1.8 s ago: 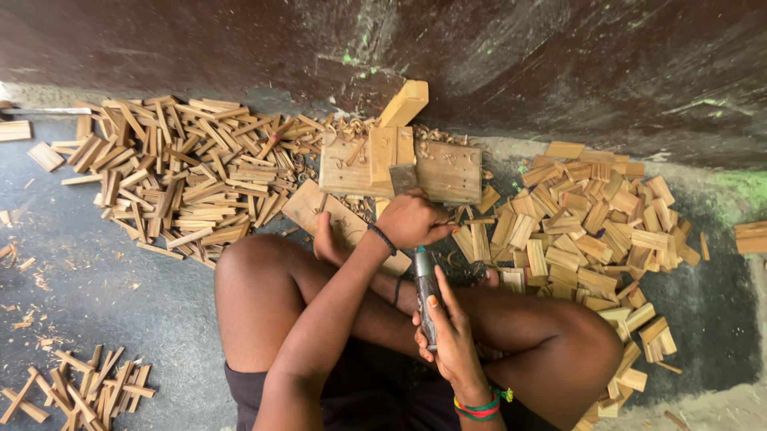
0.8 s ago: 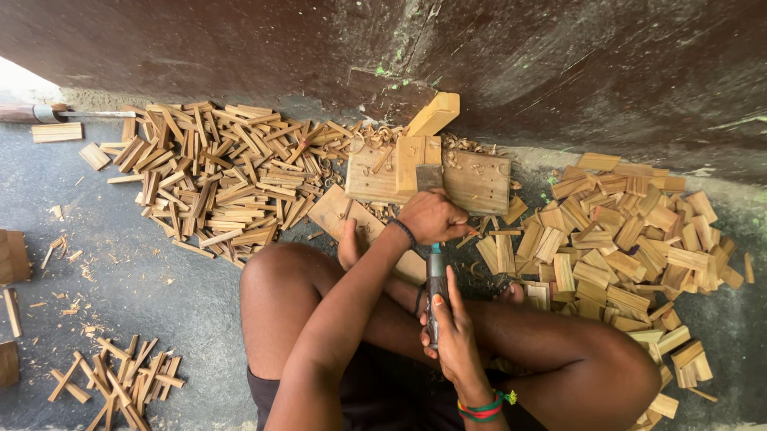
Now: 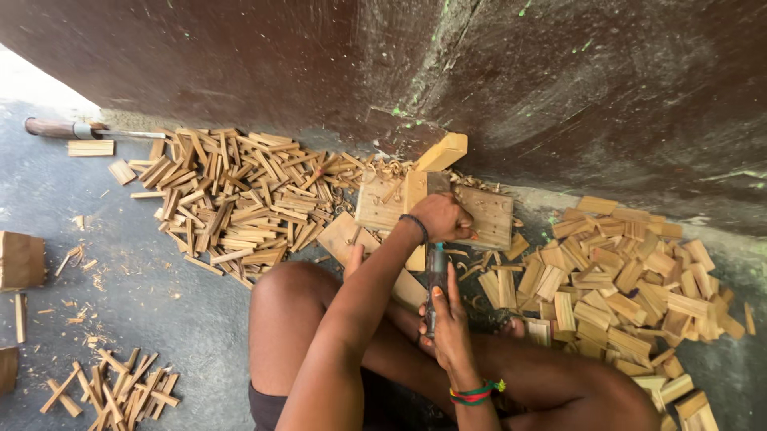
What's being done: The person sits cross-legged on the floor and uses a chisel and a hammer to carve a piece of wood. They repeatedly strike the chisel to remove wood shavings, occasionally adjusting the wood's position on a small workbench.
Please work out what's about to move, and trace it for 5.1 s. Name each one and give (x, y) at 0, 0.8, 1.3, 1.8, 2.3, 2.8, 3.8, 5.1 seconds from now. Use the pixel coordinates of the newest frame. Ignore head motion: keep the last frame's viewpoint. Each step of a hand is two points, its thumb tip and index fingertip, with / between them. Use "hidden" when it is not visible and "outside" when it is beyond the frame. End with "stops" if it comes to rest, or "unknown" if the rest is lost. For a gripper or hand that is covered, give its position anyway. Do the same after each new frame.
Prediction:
wide chisel with teal blade: (437, 250) (483, 292) (466, 299) (454, 295) (443, 288) (435, 287) (453, 275) (439, 273)
left hand: (471, 230)/(452, 226) (428, 215)/(422, 186) (424, 211)/(417, 192) (487, 275)/(488, 235) (479, 264)/(475, 254) (470, 254)/(460, 253) (496, 257)/(484, 249) (478, 257)/(457, 250)
right hand: (435, 287)/(451, 262) (480, 333)/(492, 311) (467, 340)/(478, 314) (461, 344)/(470, 312) (450, 333)/(459, 302) (435, 333)/(450, 303) (461, 317)/(470, 287) (436, 315)/(452, 288)

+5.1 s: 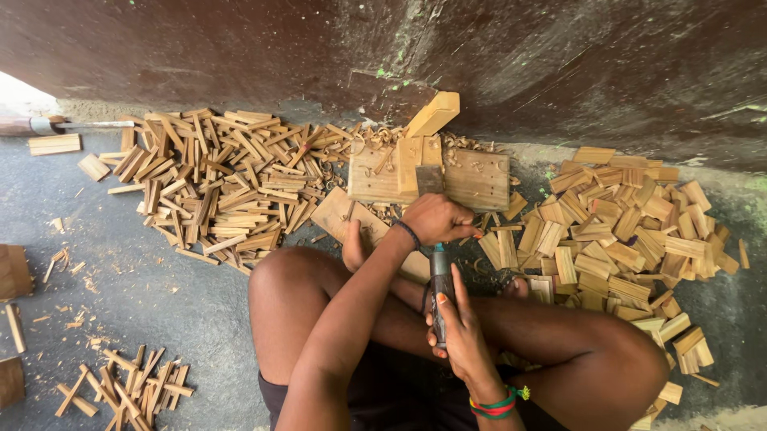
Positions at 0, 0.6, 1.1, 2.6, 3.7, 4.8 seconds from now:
wide chisel with teal blade: (439, 254) (430, 226) (451, 245) (506, 267) (479, 255) (481, 261)
thin wooden strip: (430, 151) (430, 151) (430, 151) (411, 184) hidden (117, 400)
left hand: (478, 234)/(456, 229) (470, 202)/(459, 195) (490, 228)/(475, 220) (423, 186)/(404, 162) (384, 176)/(376, 168) (145, 401)/(127, 406)
right hand: (439, 298)/(453, 268) (429, 267)/(444, 238) (458, 287)/(465, 258) (501, 300)/(505, 279) (466, 294)/(487, 271) (462, 298)/(485, 274)

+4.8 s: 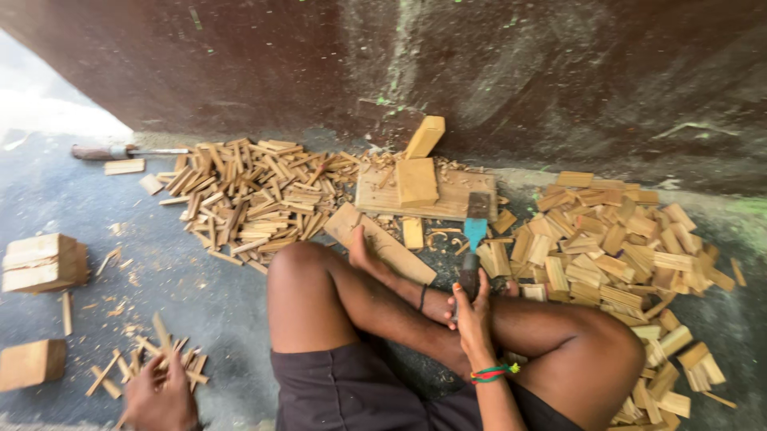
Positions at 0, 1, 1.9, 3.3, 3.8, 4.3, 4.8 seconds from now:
thin wooden strip: hidden hidden hidden hidden hidden (298, 153) (409, 148)
left hand: (177, 355)/(161, 361) (407, 193)/(412, 176) (370, 191)/(369, 175) (281, 212)/(278, 202) (279, 156)/(267, 165) (294, 154)/(294, 148) (415, 176)/(423, 173)
right hand: (455, 286)/(478, 268) (453, 280)/(479, 265) (448, 282)/(475, 265) (437, 281)/(472, 263) stops

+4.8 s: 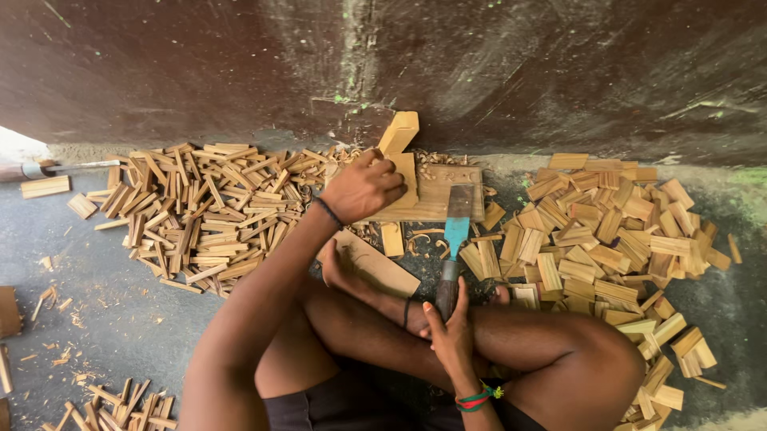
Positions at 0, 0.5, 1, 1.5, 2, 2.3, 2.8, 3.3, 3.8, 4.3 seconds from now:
wide chisel with teal blade: (452, 260) (455, 261) (454, 262) (453, 262) (452, 263) (454, 262) (455, 262) (463, 269) (444, 288) (426, 279)
thin wooden strip: (380, 156) (391, 165) (393, 177) (398, 169) stops
left hand: (391, 190)/(399, 185) (387, 191)/(403, 184) (395, 199)/(391, 161) (400, 200)/(401, 178) (400, 194)/(398, 175) (400, 196)/(398, 173) (401, 217)/(398, 167) (404, 213)/(395, 153) (484, 281)/(476, 261) (463, 255)/(442, 254)
right hand: (426, 305)/(463, 279) (428, 306)/(464, 278) (427, 307)/(463, 280) (427, 308)/(465, 279) (426, 308)/(465, 279) (427, 307)/(467, 279) (428, 306)/(466, 278) (442, 315)/(471, 286) (447, 346)/(461, 309) (438, 329)/(444, 298)

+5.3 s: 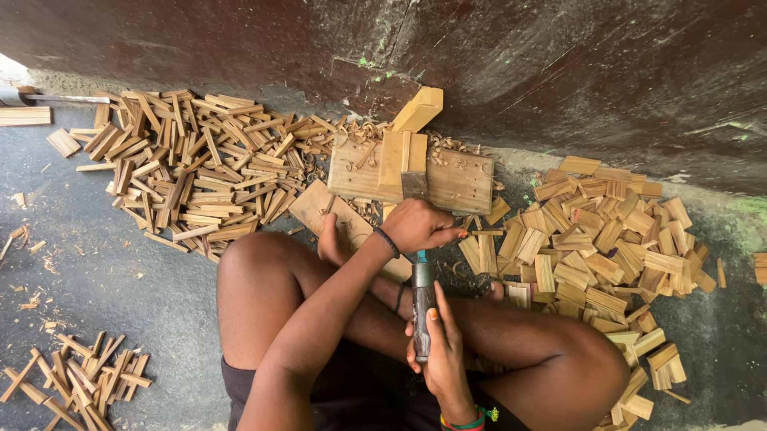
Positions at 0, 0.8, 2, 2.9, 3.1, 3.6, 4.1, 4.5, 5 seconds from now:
wide chisel with teal blade: (421, 261) (415, 241) (431, 253) (416, 240) (413, 238) (408, 218) (412, 222) (416, 223) (418, 218)
left hand: (461, 236)/(439, 235) (454, 219)/(433, 217) (469, 240)/(455, 233) (454, 226)/(434, 223) (450, 221)/(434, 219) (446, 197)/(424, 195) (423, 198)/(414, 183) (405, 184)/(395, 158) (402, 192)/(403, 156)
right hand: (434, 310)/(436, 283) (413, 286)/(430, 259) (437, 296)/(446, 266) (420, 284)/(430, 258) (416, 280)/(427, 255) (403, 257)/(420, 231) (420, 260)/(419, 235) (436, 261)/(413, 260) (443, 260)/(416, 264)

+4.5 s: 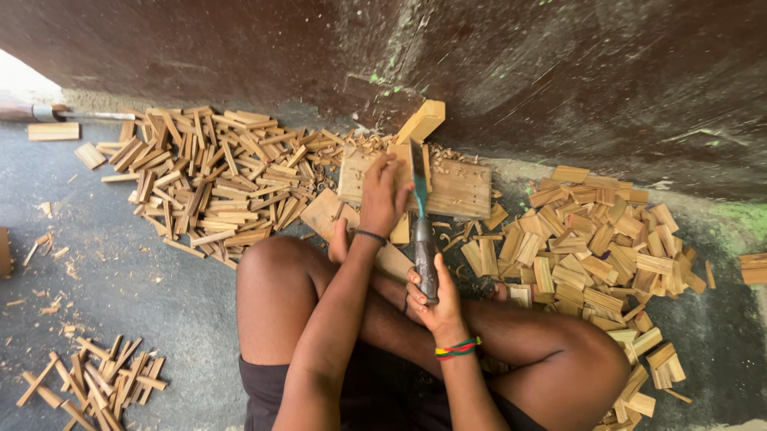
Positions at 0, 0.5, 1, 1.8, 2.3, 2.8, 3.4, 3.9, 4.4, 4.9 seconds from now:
wide chisel with teal blade: (422, 220) (424, 215) (448, 217) (486, 240) (457, 242) (444, 244) (445, 246) (445, 246) (441, 261) (427, 254)
left hand: (412, 184)/(402, 160) (408, 193)/(408, 161) (408, 193)/(411, 162) (424, 193)/(418, 165) (405, 192)/(397, 148) (416, 188)/(396, 146) (415, 181)/(397, 144) (409, 181)/(395, 145) (485, 251)/(481, 229) (466, 234)/(454, 232)
right hand: (441, 255)/(420, 255) (448, 253)/(423, 257) (466, 254)/(439, 249) (475, 268)/(483, 254) (446, 277)/(464, 258) (433, 282)/(452, 263) (435, 282)/(454, 262) (437, 280)/(454, 261) (445, 301)/(452, 277) (435, 292)/(438, 271)

